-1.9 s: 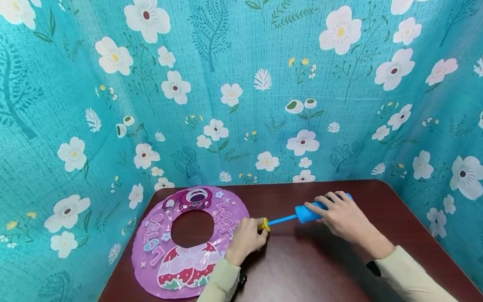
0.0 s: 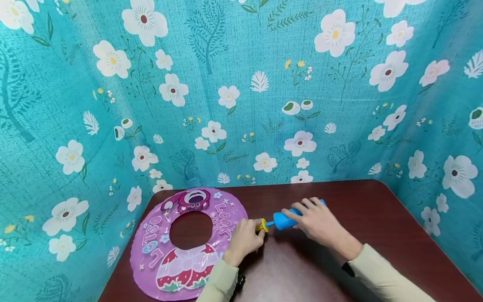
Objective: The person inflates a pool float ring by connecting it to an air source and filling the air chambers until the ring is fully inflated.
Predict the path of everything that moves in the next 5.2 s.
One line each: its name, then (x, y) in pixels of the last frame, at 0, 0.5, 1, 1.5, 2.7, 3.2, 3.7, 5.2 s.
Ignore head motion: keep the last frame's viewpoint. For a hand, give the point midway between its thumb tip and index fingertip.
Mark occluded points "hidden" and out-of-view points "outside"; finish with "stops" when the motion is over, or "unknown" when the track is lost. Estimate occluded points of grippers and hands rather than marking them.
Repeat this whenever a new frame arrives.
right hand: (293, 220) (298, 217) (286, 220) (302, 215) (297, 215) (291, 219) (295, 217) (287, 221)

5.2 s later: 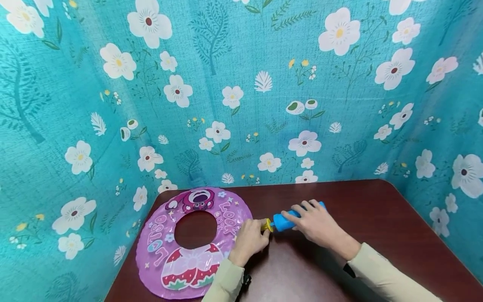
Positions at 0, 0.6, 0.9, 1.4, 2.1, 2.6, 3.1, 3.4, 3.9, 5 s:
blue hand air pump with yellow nozzle: (287, 221) (290, 219) (284, 222) (297, 216) (294, 216) (289, 216) (286, 220) (300, 215) (284, 221) (286, 221)
right hand: (292, 221) (294, 220) (289, 221) (305, 217) (303, 216) (294, 217) (290, 221) (309, 215) (287, 222) (290, 222)

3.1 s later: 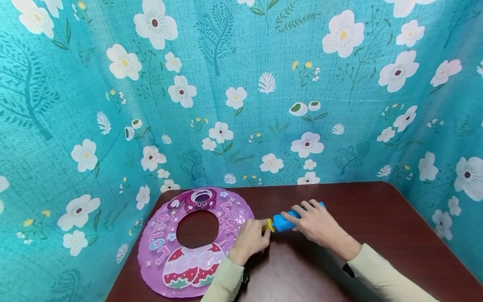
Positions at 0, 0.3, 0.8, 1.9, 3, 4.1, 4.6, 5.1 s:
blue hand air pump with yellow nozzle: (288, 221) (302, 216) (286, 222) (288, 222) (287, 223) (297, 220) (287, 224) (301, 218)
right hand: (292, 222) (311, 216) (289, 223) (292, 223) (290, 225) (305, 221) (290, 226) (311, 219)

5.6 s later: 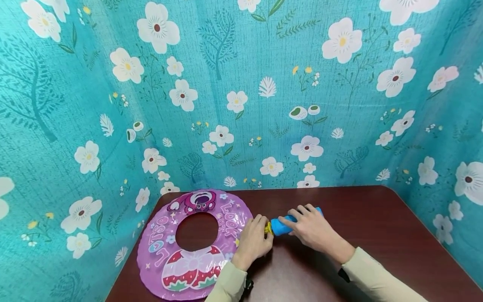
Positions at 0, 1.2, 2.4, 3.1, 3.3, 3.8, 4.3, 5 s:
blue hand air pump with yellow nozzle: (285, 225) (286, 227) (285, 226) (292, 223) (284, 225) (300, 220) (284, 224) (301, 219)
right hand: (289, 227) (292, 227) (293, 225) (301, 223) (290, 226) (311, 222) (290, 225) (313, 220)

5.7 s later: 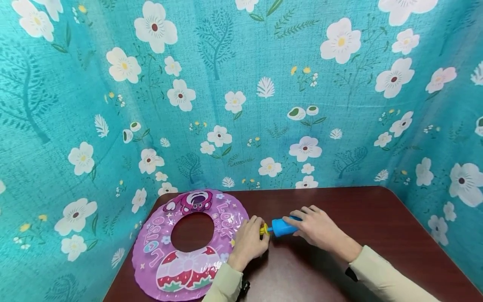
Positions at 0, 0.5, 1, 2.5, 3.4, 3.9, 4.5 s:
blue hand air pump with yellow nozzle: (285, 226) (295, 221) (281, 227) (300, 221) (303, 218) (288, 225) (299, 222)
right hand: (293, 227) (305, 223) (287, 228) (311, 223) (316, 218) (296, 226) (312, 222)

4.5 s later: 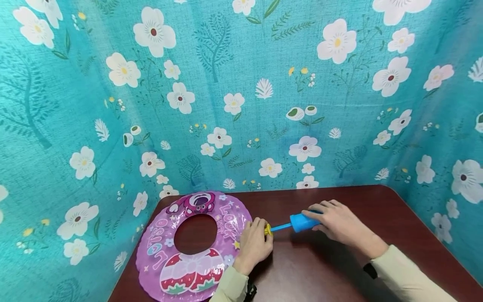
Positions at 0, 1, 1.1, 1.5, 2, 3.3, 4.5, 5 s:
blue hand air pump with yellow nozzle: (300, 222) (289, 221) (292, 217) (289, 218) (287, 221) (299, 218) (287, 221) (293, 220)
right hand: (312, 222) (297, 222) (303, 217) (299, 218) (295, 221) (311, 218) (293, 222) (302, 221)

